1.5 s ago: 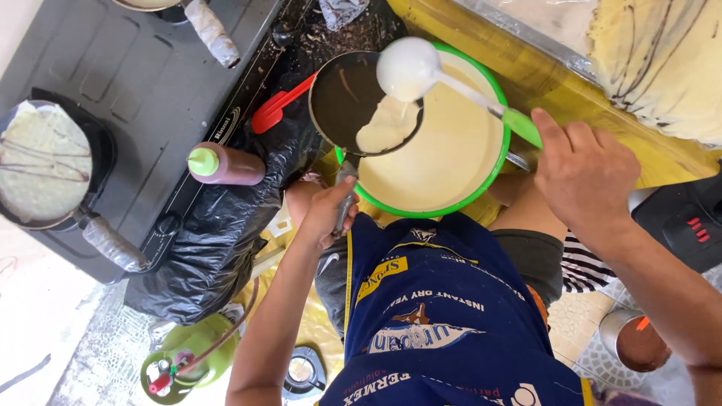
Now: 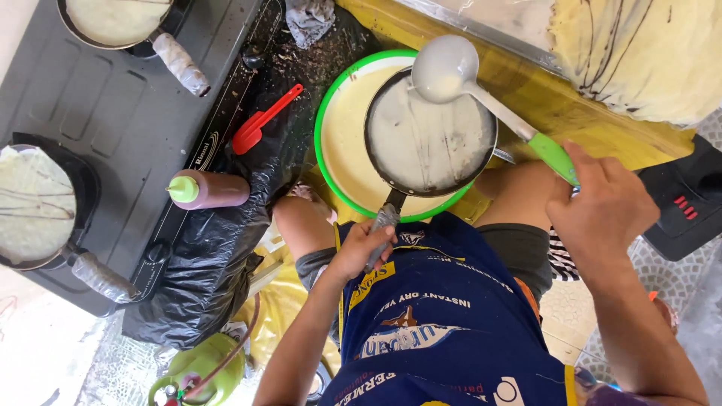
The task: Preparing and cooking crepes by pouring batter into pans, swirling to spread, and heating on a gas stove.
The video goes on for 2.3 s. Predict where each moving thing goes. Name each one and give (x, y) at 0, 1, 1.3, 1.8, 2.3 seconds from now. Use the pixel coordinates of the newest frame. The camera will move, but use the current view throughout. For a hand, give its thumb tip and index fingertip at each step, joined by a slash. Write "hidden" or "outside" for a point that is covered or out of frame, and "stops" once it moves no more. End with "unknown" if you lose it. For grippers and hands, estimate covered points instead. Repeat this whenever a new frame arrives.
black crepe pan with wrapped handle: (430, 133) (401, 132) (391, 143) (379, 129) (348, 107)
metal ladle with green handle: (494, 106) (468, 181) (456, 194) hidden hidden
left hand: (392, 228)/(392, 241) (338, 217)/(314, 234) (340, 216)/(321, 233) (338, 210)/(332, 205) (339, 196)/(346, 215)
right hand: (571, 183)/(568, 142) (500, 199)/(499, 195) (480, 208)/(478, 202) (411, 164)/(414, 159) (140, 47)/(144, 62)

